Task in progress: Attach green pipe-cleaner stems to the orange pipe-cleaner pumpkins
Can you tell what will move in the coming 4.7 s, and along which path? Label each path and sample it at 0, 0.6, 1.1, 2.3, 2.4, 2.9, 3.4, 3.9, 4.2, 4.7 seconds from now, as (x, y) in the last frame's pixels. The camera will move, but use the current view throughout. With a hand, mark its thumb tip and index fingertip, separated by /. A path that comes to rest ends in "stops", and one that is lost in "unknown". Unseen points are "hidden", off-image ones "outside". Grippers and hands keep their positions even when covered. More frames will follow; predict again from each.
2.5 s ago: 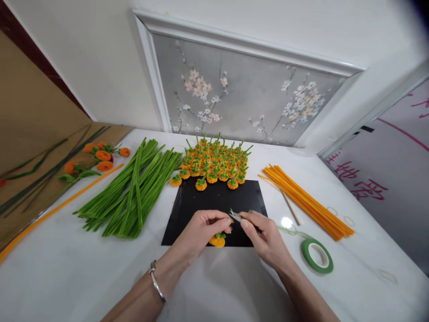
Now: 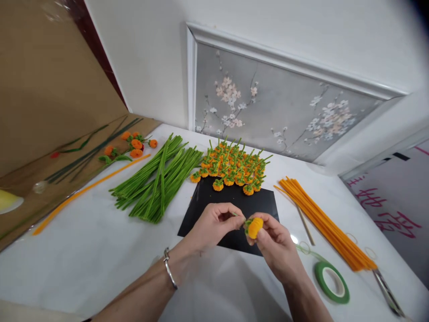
orange pipe-cleaner pumpkin: (254, 227) (251, 215) (248, 214) (235, 206) (236, 208) (236, 208) (242, 215) stops
left hand: (249, 219)/(246, 225) (249, 224)/(252, 237) (252, 229)/(250, 232) (245, 215)/(246, 202) (245, 218)/(244, 195) (243, 210)/(243, 203) (249, 223)/(250, 213) (245, 211)/(245, 203) (248, 216)/(249, 207) (246, 215)/(249, 202)
right hand: (257, 229)/(251, 222) (257, 206)/(248, 214) (252, 205)/(246, 212) (247, 214)/(242, 216) (253, 215)/(245, 213) (256, 216)/(249, 217) (256, 213)/(254, 225) (257, 219)/(249, 213) (256, 218)/(247, 221) (256, 218)/(246, 216)

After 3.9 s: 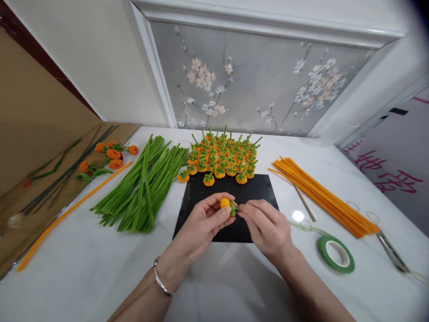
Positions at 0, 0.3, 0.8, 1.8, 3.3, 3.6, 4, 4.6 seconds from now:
orange pipe-cleaner pumpkin: (227, 207) (230, 209) (230, 208) (231, 206) (234, 209) (237, 210) (231, 205) (236, 208)
left hand: (232, 209)/(233, 199) (236, 213)/(238, 202) (234, 212)/(238, 196) (229, 204)/(235, 192) (236, 209)/(240, 196) (240, 213)/(244, 198) (227, 197)/(239, 197) (237, 204)/(243, 197)
right hand: (247, 213)/(238, 209) (247, 212)/(239, 216) (246, 212)/(237, 212) (247, 213)/(243, 211) (248, 214)/(239, 217) (247, 214)/(243, 220) (256, 210)/(253, 198) (251, 211)/(243, 212)

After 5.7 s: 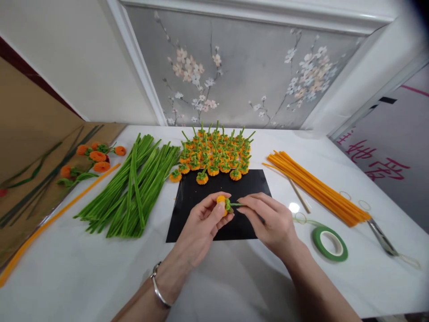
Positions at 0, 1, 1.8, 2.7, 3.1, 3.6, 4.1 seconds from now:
left hand: (225, 203)/(229, 195) (224, 216)/(236, 216) (224, 218)/(236, 220) (229, 218)/(238, 220) (226, 215)/(233, 223) (225, 214)/(234, 216) (224, 216)/(234, 218)
right hand: (245, 208)/(239, 203) (240, 209)/(238, 218) (236, 214)/(236, 222) (237, 208)/(239, 218) (241, 211)/(234, 205) (236, 212)/(234, 218) (234, 212)/(231, 214)

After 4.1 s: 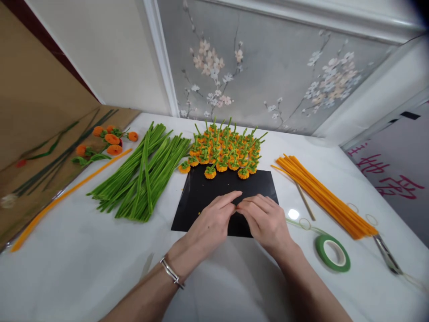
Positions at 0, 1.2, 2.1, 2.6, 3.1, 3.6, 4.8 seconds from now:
orange pipe-cleaner pumpkin: hidden (232, 205) (234, 210) (236, 214) (200, 187) (183, 176) (178, 180)
left hand: (230, 210)/(239, 213) (237, 215)/(237, 195) (236, 218)/(243, 203) (237, 209)/(241, 203) (199, 179)/(199, 180) (178, 176)/(182, 171) (246, 212)/(240, 226)
right hand: (241, 207)/(238, 209) (248, 204)/(243, 197) (246, 203)/(239, 204) (245, 204)/(239, 206) (253, 203)/(246, 193) (248, 207)/(240, 202) (257, 200)/(256, 206)

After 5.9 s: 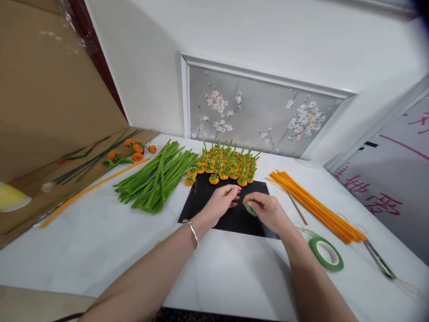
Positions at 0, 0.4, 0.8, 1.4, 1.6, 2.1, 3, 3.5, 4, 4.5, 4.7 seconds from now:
orange pipe-cleaner pumpkin: (214, 179) (214, 179) (214, 179) (215, 175) (222, 180) (239, 200) (240, 203) (241, 207) (239, 211) (238, 214) (239, 210)
green floral tape strip: (252, 209) (249, 209) (239, 198) (242, 186) (241, 186) (245, 196) (249, 200) (245, 203) (242, 205) (244, 210) (244, 208)
left hand: (240, 189)/(244, 192) (248, 195)/(242, 202) (240, 189)/(238, 195) (219, 180)/(221, 174) (228, 180)/(231, 177) (241, 199)/(241, 201) (245, 201)/(242, 198) (245, 206)/(247, 204) (244, 205)/(242, 202) (244, 206)/(239, 199) (242, 204)/(240, 197)
right hand: (250, 203)/(243, 205) (245, 202)/(242, 203) (241, 196)/(242, 202) (251, 188)/(249, 195) (251, 190)/(248, 194) (248, 197)/(245, 200) (253, 199)/(253, 191) (247, 202)/(247, 199) (246, 206)/(241, 204) (247, 207)/(242, 211) (248, 204)/(244, 209)

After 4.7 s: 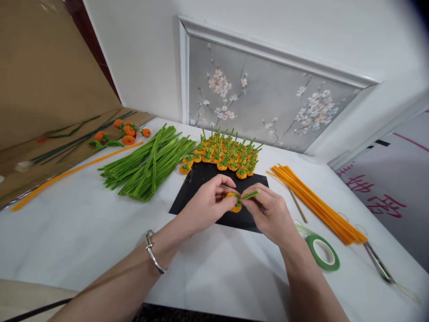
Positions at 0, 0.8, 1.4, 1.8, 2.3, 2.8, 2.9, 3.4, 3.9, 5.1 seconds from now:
orange pipe-cleaner pumpkin: (235, 204) (239, 196) (236, 199) (234, 203) (235, 205) (232, 220) (232, 221) (234, 224) (237, 204) (235, 199)
green floral tape strip: (240, 201) (300, 228) (299, 227) (297, 227) (300, 230) (304, 234) (304, 235) (306, 236) (301, 233) (298, 232)
left hand: (239, 198)/(236, 190) (245, 193)/(248, 193) (239, 202)/(245, 201) (240, 204)/(246, 205) (241, 206)/(241, 204) (238, 216)/(240, 218) (238, 217)/(239, 220) (241, 217)/(242, 218) (251, 223)/(246, 195) (239, 195)/(240, 189)
right hand: (245, 199)/(241, 203) (248, 194)/(248, 199) (244, 197)/(245, 205) (242, 198)/(246, 203) (240, 201)/(240, 205) (236, 211)/(239, 216) (237, 213)/(239, 216) (241, 213)/(239, 215) (247, 200)/(247, 204) (246, 199)/(243, 205)

